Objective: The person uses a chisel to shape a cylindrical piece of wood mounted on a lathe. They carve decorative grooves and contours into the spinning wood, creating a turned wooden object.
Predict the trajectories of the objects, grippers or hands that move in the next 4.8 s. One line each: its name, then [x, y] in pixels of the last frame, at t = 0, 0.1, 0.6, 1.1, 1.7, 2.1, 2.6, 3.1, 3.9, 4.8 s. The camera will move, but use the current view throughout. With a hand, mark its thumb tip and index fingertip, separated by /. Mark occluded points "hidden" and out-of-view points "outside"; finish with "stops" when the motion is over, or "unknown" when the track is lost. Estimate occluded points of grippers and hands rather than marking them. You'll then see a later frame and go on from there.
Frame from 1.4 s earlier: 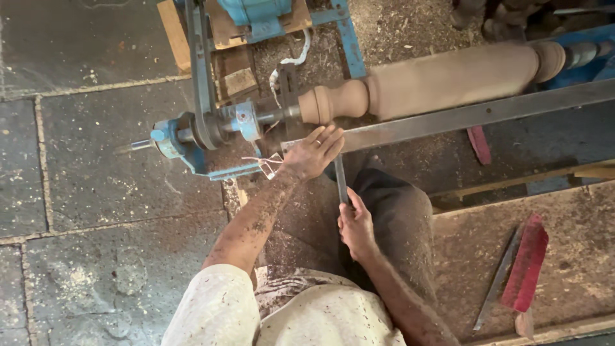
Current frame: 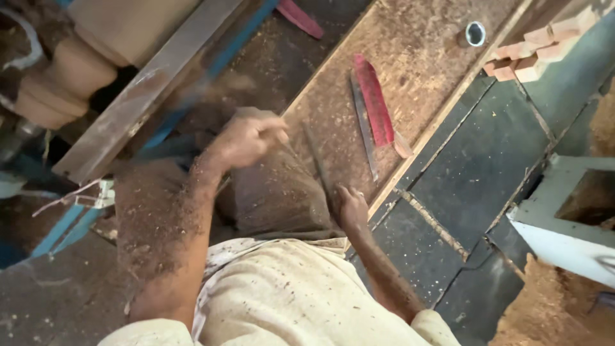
dark narrow steel chisel: [318, 165] [336, 185] stops
flat steel chisel with bright tip: [363, 126] [363, 126] [392, 157] [379, 160] [183, 88] [188, 125] [177, 103] [181, 106] [177, 111] [185, 108]
left hand: [271, 133]/[268, 121] [274, 139]/[277, 138] [110, 232]/[107, 232] [208, 135]/[166, 108] [258, 137]/[271, 135] [203, 128]/[212, 103] [213, 111]/[221, 86] [210, 111]/[220, 84] [222, 111]/[217, 84] [222, 111]/[215, 84]
right hand: [343, 195]/[342, 186] [362, 188]/[362, 182] [390, 178]/[398, 175] [388, 183]/[389, 187] [264, 164]/[261, 150] [240, 163]/[240, 171] [225, 155]/[233, 136] [223, 152]/[232, 134] [216, 153]/[226, 133] [230, 153]/[230, 143]

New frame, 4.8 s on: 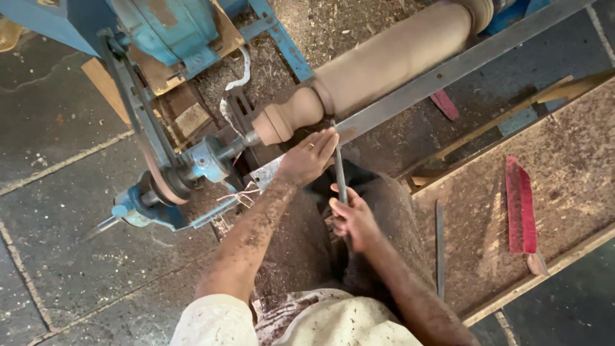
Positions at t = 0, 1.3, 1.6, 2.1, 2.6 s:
flat steel chisel with bright tip: [340, 174] [339, 170] [332, 172] [322, 175] [310, 180]
left hand: [333, 158]/[334, 134] [330, 153]/[331, 134] [330, 148]/[330, 132] [328, 146]/[327, 131] [326, 147]/[325, 125]
right hand: [335, 199]/[333, 187] [341, 189]/[340, 172] [331, 189]/[333, 172] [317, 190]/[324, 172] [306, 185]/[315, 169]

